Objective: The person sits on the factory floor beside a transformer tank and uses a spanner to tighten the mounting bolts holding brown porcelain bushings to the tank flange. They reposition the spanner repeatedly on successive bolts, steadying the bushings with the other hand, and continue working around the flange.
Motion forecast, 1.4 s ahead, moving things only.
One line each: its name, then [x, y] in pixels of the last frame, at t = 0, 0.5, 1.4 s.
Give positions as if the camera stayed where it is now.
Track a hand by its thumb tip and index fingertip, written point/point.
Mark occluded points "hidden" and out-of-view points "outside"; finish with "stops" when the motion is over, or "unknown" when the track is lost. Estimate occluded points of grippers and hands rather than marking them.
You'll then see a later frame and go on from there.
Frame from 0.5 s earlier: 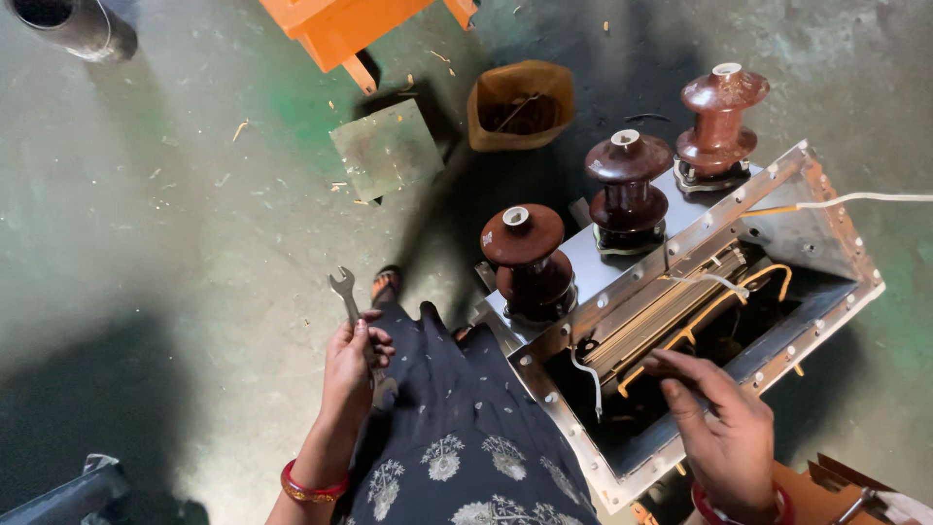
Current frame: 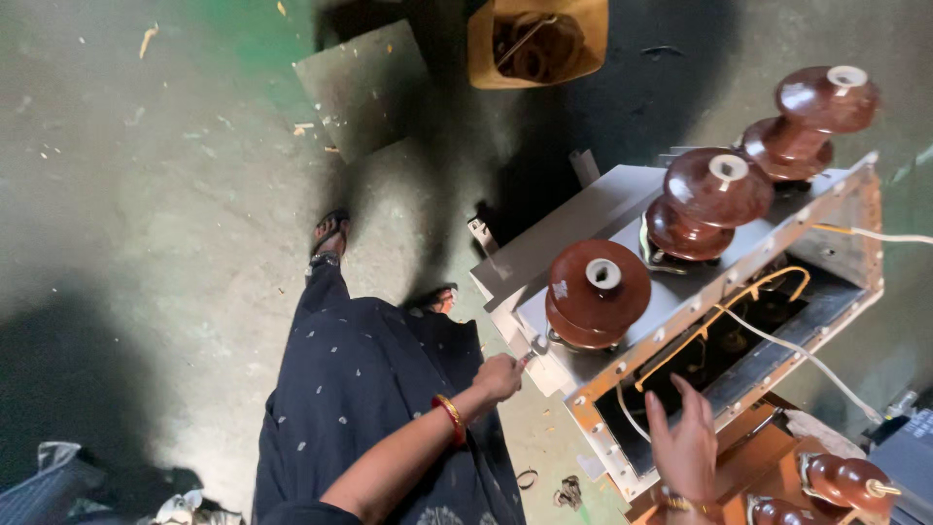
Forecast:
steel open-ended spanner: [523, 360] [582, 393] [581, 427]
left hand: [530, 359]/[520, 384] [581, 394]/[590, 422] [590, 377]/[591, 413]
right hand: [653, 398]/[679, 380] [603, 464]/[610, 430] [617, 412]/[629, 403]

